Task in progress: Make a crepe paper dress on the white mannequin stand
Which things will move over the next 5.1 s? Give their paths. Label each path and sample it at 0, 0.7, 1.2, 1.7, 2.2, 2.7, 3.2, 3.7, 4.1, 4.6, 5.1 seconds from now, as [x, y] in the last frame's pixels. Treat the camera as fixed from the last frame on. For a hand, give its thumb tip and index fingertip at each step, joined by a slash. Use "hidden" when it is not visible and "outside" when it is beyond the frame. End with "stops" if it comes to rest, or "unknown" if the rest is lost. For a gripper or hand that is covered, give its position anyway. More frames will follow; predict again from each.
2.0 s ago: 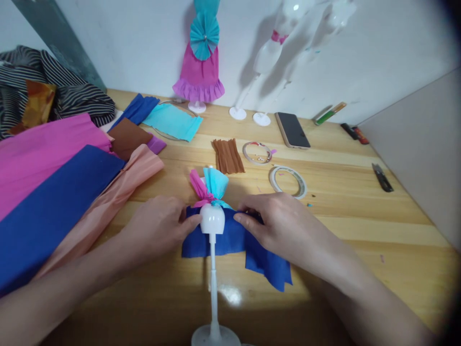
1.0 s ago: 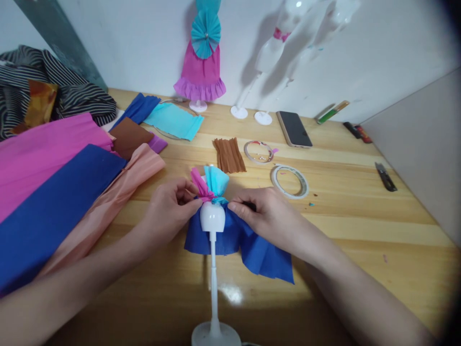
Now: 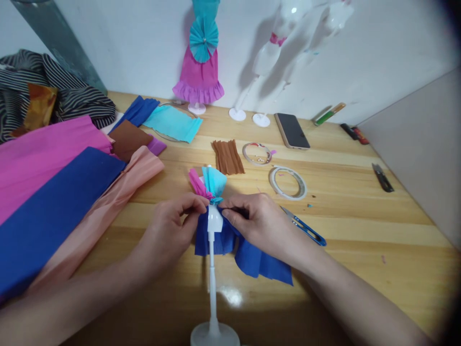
white mannequin stand with pink and cyan bodice: [212, 254] [214, 254] [214, 255] [212, 255] [212, 255] [212, 254] [214, 256] [217, 254] [220, 253] stops
left hand: [199, 212]/[204, 217] [199, 213]/[207, 222] [204, 214]/[200, 222] [218, 215]/[204, 214] [215, 217]/[200, 220] [205, 217]/[195, 227] [210, 209]/[199, 215] [207, 207]/[199, 215] [208, 214]/[210, 218] [203, 212]/[214, 214] [202, 223]/[224, 215]
right hand: [227, 213]/[220, 221] [228, 212]/[220, 221] [228, 213]/[221, 220] [228, 214]/[218, 219] [227, 215]/[218, 216] [228, 214]/[213, 212] [227, 215]/[209, 205] [226, 214]/[212, 208] [225, 214]/[214, 205] [236, 217]/[227, 213] [238, 209]/[231, 213]

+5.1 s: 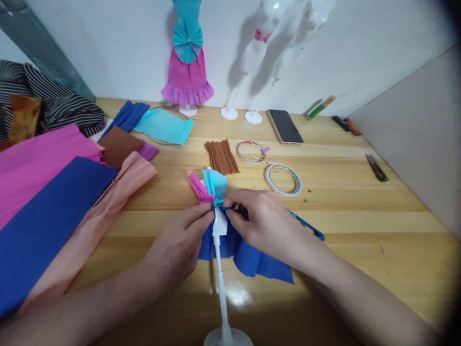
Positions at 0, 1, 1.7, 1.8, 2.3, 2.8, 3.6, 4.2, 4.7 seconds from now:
white mannequin stand with pink and cyan bodice: [219, 258] [220, 260] [212, 260] [212, 260] [210, 260] stops
dark blue crepe paper skirt piece: [245, 254] [246, 253] [244, 254] [244, 253] [242, 255] [242, 255] [241, 253] [242, 250] [246, 239]
left hand: [198, 228]/[219, 218] [209, 238]/[207, 223] [211, 221]/[204, 220] [205, 215]/[201, 223] [205, 206]/[197, 218] [210, 214]/[209, 222] [204, 224]/[214, 219] [201, 228]/[215, 228] [203, 226]/[214, 226]
right hand: [233, 211]/[226, 216] [234, 210]/[215, 209] [231, 210]/[213, 212] [230, 210]/[213, 210] [230, 213]/[213, 215] [228, 212]/[211, 215] [227, 211]/[208, 210] [234, 209]/[218, 214] [239, 203]/[224, 206]

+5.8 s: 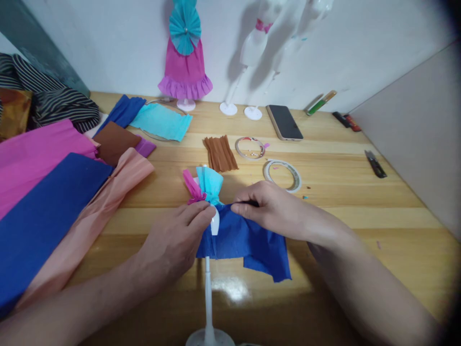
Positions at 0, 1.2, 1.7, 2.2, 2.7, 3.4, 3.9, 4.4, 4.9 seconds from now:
white mannequin stand with pink and cyan bodice: [207, 261] [212, 262] [214, 263] [214, 263] [213, 263] [216, 306] [209, 267] stops
dark blue crepe paper skirt piece: [243, 237] [244, 228] [249, 235] [249, 242] [244, 238] [242, 247] [236, 245] stops
left hand: [198, 223]/[216, 213] [188, 227]/[216, 224] [188, 231]/[220, 217] [191, 237]/[218, 226] [201, 238]/[216, 228] [214, 259]/[219, 244] [204, 207]/[215, 213] stops
right hand: [232, 208]/[257, 216] [227, 195]/[250, 203] [226, 204]/[241, 213] [222, 205]/[219, 210] [217, 203]/[212, 205] [214, 214]/[214, 226] [214, 198]/[222, 223] [222, 188]/[202, 208] [216, 195]/[202, 208]

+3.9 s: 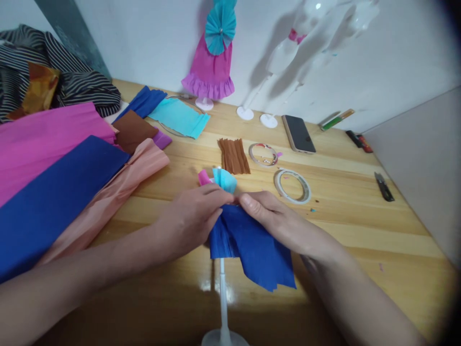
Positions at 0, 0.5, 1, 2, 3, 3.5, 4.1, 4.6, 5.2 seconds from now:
dark blue crepe paper skirt piece: [251, 245] [251, 245] [251, 244] [249, 225] [237, 241] [240, 244] [243, 240] stops
left hand: [220, 205]/[230, 212] [219, 205]/[228, 210] [220, 207]/[229, 210] [215, 206]/[220, 213] [212, 200]/[216, 211] [214, 221]/[218, 234] [227, 238]/[208, 253] [229, 241]/[212, 258] [233, 243]/[214, 257]
right hand: [235, 196]/[236, 222] [244, 187]/[218, 205] [237, 194]/[216, 205] [251, 186]/[244, 172] [237, 226]/[224, 225] [236, 224]/[231, 236] [228, 205]/[222, 200] [223, 199]/[218, 205] [223, 196]/[219, 204]

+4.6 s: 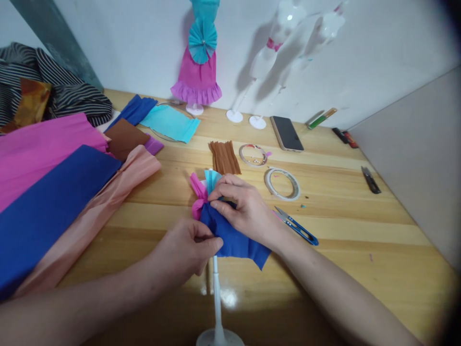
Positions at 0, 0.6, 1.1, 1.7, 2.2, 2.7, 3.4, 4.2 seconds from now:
dark blue crepe paper skirt piece: [232, 238] [233, 238] [232, 240] [235, 246] [238, 246] [238, 245] stops
left hand: [220, 241]/[203, 259] [224, 243]/[206, 258] [214, 244]/[203, 258] [215, 236]/[199, 263] [213, 231]/[204, 252] [223, 244]/[203, 256] [214, 227]/[203, 251] [216, 230]/[207, 241]

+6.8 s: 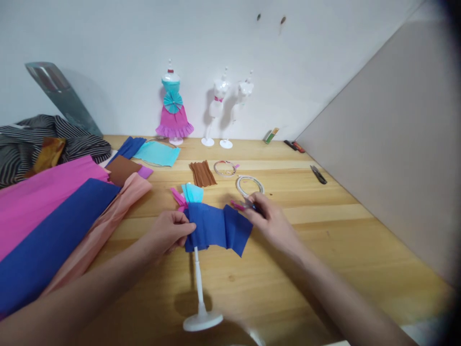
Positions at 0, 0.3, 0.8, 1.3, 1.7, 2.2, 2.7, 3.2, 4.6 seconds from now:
blue thread snips: [251, 206] [212, 200] [205, 198] [207, 198] [207, 198] [207, 199] [206, 199] [207, 195] [206, 265]
left hand: [201, 223]/[186, 231] [199, 224]/[186, 231] [194, 212]/[188, 226] [191, 206]/[184, 218] [195, 206]/[183, 219] [193, 205]/[185, 218] [194, 207]/[183, 219] [195, 207]/[184, 218] [201, 204]/[183, 217]
right hand: [245, 207]/[248, 211] [202, 207]/[199, 200] [196, 205]/[203, 209] [199, 205]/[204, 209] [199, 205]/[205, 209] [200, 205]/[206, 209] [199, 205]/[208, 207] [197, 203]/[199, 202] [202, 275]/[208, 272]

